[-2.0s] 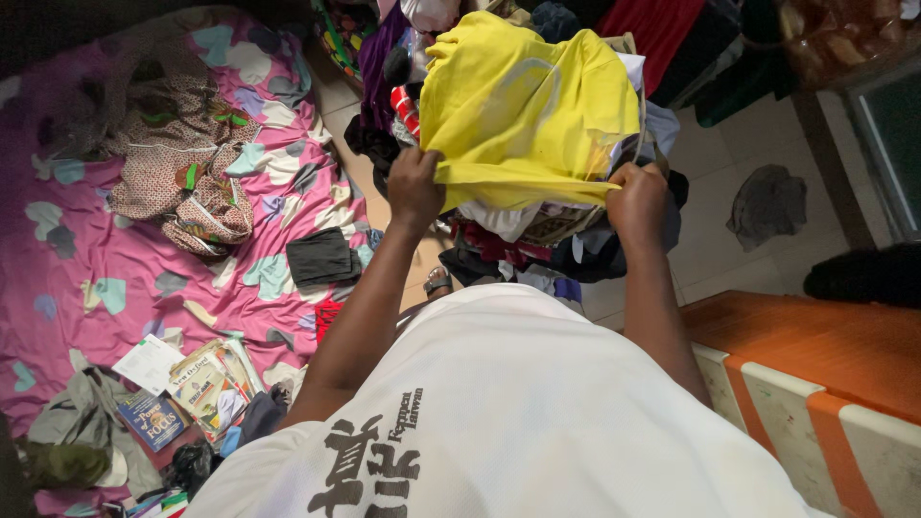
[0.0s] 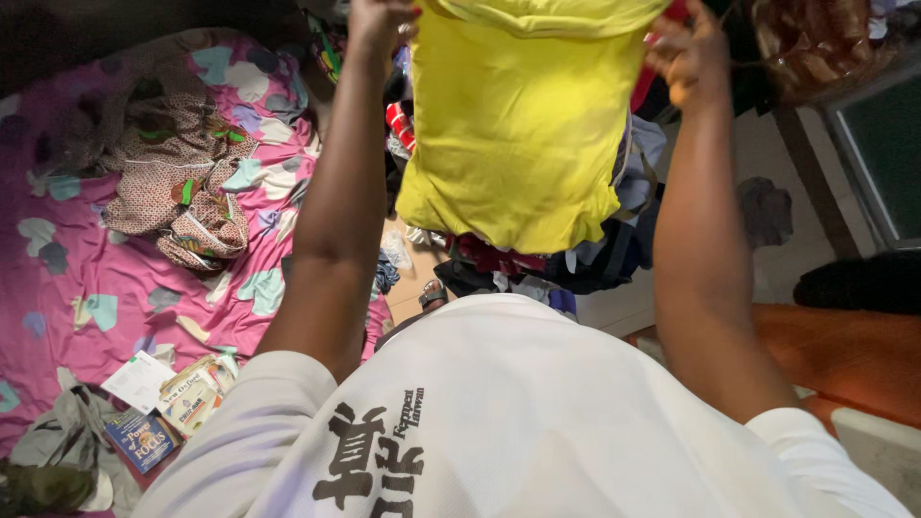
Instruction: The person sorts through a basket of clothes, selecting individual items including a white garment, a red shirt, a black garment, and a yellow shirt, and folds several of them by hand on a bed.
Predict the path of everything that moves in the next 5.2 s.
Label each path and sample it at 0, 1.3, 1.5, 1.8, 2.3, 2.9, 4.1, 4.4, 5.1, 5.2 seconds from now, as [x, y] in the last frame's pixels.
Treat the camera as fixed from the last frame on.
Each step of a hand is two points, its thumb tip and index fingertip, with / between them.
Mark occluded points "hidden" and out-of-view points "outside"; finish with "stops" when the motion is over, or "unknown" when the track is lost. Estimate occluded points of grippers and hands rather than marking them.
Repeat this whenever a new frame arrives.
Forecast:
lemon-yellow shirt: [521, 122] [562, 24] [559, 73] [529, 124] [527, 131] [489, 133] [502, 135] [513, 146] [505, 145] [502, 146]
left hand: [413, 12]/outside [342, 0]/outside [388, 34]/outside [443, 116]/[424, 59] [466, 148]/[444, 89] [507, 119]/[483, 68] [464, 167]/[443, 163] [473, 159]/[465, 173] [459, 142]/[457, 152] [458, 139]/[452, 145]
right hand: [660, 29]/[673, 1] [774, 38]/[779, 28] [762, 47]/[791, 17] [639, 75]/[660, 51] [485, 135]/[472, 139] [489, 156]/[504, 124] [488, 182]/[495, 158] [455, 217]/[467, 164] [489, 200]/[477, 172] [491, 202]/[476, 171]

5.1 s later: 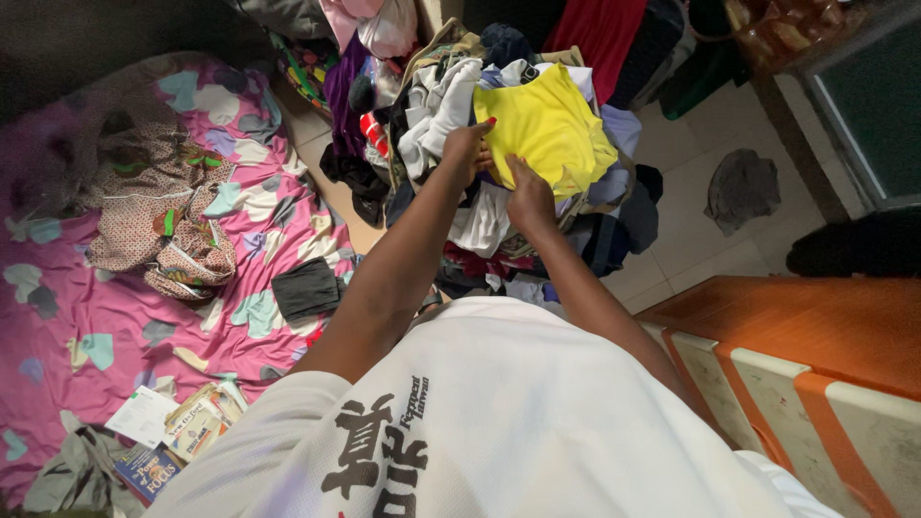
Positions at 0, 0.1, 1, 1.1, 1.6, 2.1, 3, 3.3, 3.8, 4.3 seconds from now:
lemon-yellow shirt: [544, 129] [540, 129] [530, 150] [566, 193] hidden [166, 461] [205, 155] [347, 135] [419, 139] [435, 148]
left hand: [493, 121]/[490, 132] [492, 117]/[485, 123] [460, 105]/[522, 109] [475, 102]/[537, 111] [527, 99]/[541, 91] [385, 54]/[413, 34] [430, 189]/[422, 169] [483, 184]/[457, 158] [504, 181]/[465, 167] [511, 202]/[486, 201]
right hand: [521, 188]/[511, 156] [522, 190]/[510, 155] [527, 168]/[501, 137] [549, 154]/[518, 118] [602, 64]/[595, 38] [489, 156]/[464, 108] [442, 174]/[422, 153] [499, 170]/[490, 148] [527, 177]/[502, 159] [525, 163]/[520, 144]

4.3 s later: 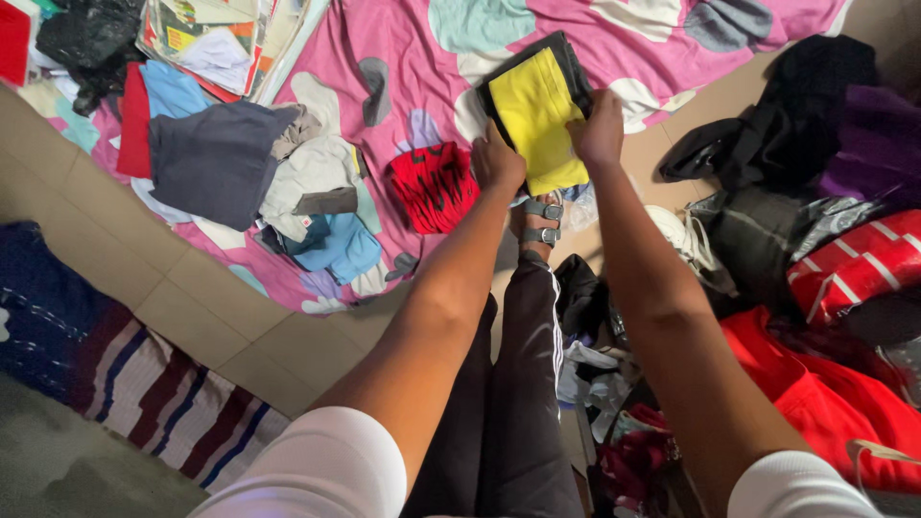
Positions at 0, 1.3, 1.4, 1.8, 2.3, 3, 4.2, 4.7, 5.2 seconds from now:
left hand: [518, 156]/[494, 122] [581, 305]/[595, 246] [587, 343]/[612, 282] [635, 425]/[643, 353] [673, 428]/[689, 409] outside outside unknown
right hand: [570, 129]/[588, 102] [643, 245]/[698, 204] [668, 290]/[720, 256] [691, 352]/[751, 376] outside/[762, 513] outside outside outside outside

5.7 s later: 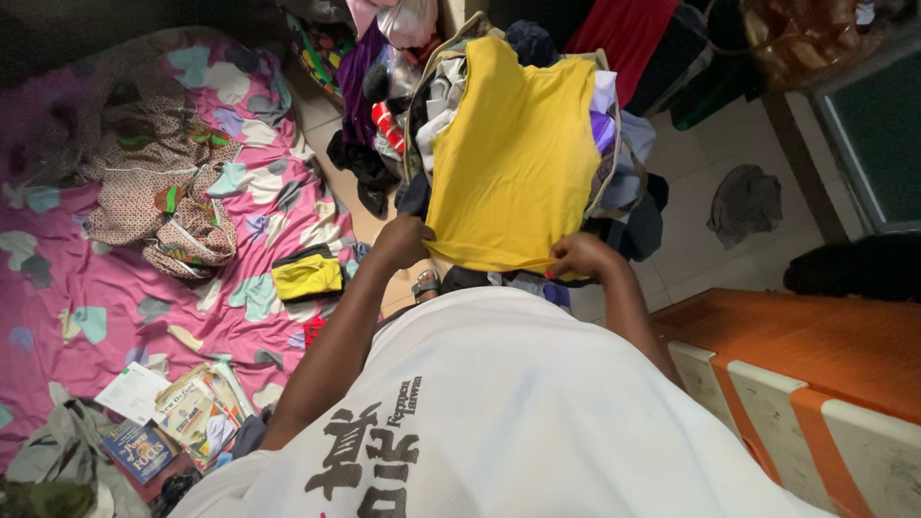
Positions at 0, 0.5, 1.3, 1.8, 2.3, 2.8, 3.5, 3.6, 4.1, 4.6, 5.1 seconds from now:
golden-yellow printed top: [512, 161] [512, 170] [531, 154] [572, 149] [554, 134] [556, 126] [521, 90] [534, 66] [516, 84] [490, 122] [486, 130]
left hand: [426, 254]/[434, 237] [444, 241]/[444, 218] [470, 196]/[452, 188] [500, 225]/[487, 210] [526, 241]/[519, 227] [524, 242]/[528, 219] [518, 54]/[543, 5] [507, 42]/outside [472, 20]/[490, 36] [425, 88]/[462, 98] [467, 99]/[490, 107]
right hand: [552, 277]/[557, 264] [538, 231]/[548, 217] [537, 61]/[529, 27] [590, 43]/[601, 21] [639, 77]/[626, 54] [597, 62]/[606, 41] [529, 5]/outside outside [542, 84]/[563, 69] [531, 106]/[497, 87] [512, 110]/[501, 87]

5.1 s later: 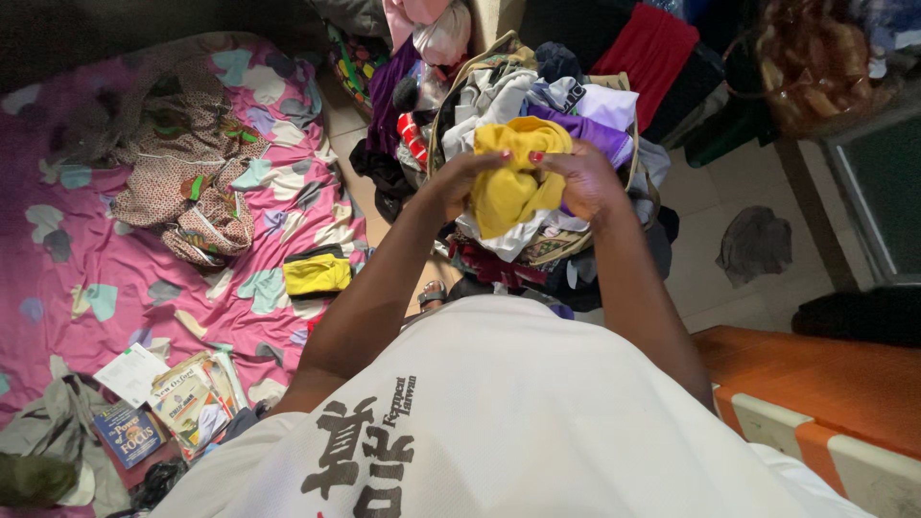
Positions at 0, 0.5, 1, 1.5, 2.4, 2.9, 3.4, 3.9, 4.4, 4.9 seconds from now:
golden-yellow printed top: [515, 173] [529, 166] [520, 173] [513, 172] [454, 141] [502, 150] [527, 160] [545, 166] [522, 152] [521, 116]
left hand: [497, 146]/[515, 153] [501, 170]/[496, 155] [498, 150]/[506, 142] [470, 150]/[489, 139] [423, 101]/[454, 102] [563, 184]/[559, 173] [539, 148]/[555, 156] [551, 196]/[572, 191] [486, 130]/[512, 119] [389, 107]/[422, 91]
right hand: [543, 153]/[529, 134] [576, 127]/[556, 117] [563, 155]/[558, 142] [536, 188]/[548, 172] [533, 233]/[526, 227] [516, 130]/[495, 129] [527, 111]/[495, 112] [548, 112]/[506, 115] [532, 117]/[499, 114] [682, 81]/[651, 50]

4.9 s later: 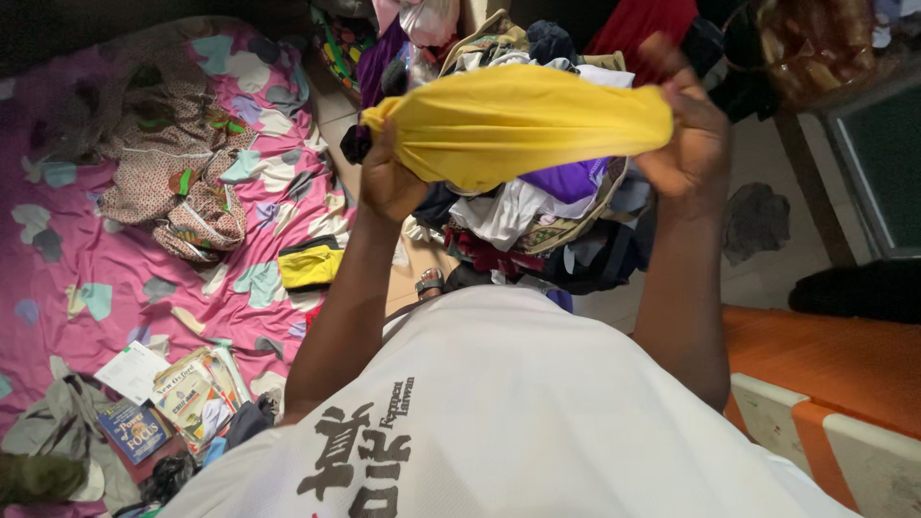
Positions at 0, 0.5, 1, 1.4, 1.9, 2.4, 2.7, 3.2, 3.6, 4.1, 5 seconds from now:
golden-yellow printed top: [518, 127] [522, 162] [511, 208] [510, 210] [541, 176] [575, 171] [569, 169] [549, 172] [549, 167] [649, 47] [540, 183]
left hand: [387, 119]/[420, 103] [453, 154]/[471, 148] [468, 166]/[495, 170] [464, 192]/[479, 138] [408, 162]/[422, 172] [521, 188]/[530, 183] [536, 184]/[518, 179] [484, 159]/[512, 156] [467, 156]/[478, 132] [482, 20]/outside [479, 241]/[463, 228]
right hand: [678, 90]/[647, 60] [588, 164]/[575, 123] [556, 185]/[545, 176] [551, 225]/[555, 226] [656, 129]/[636, 119] [596, 146]/[600, 97] [620, 138]/[608, 93] [594, 174]/[570, 94] [644, 111]/[655, 100] [754, 38]/outside [602, 222]/[620, 222]

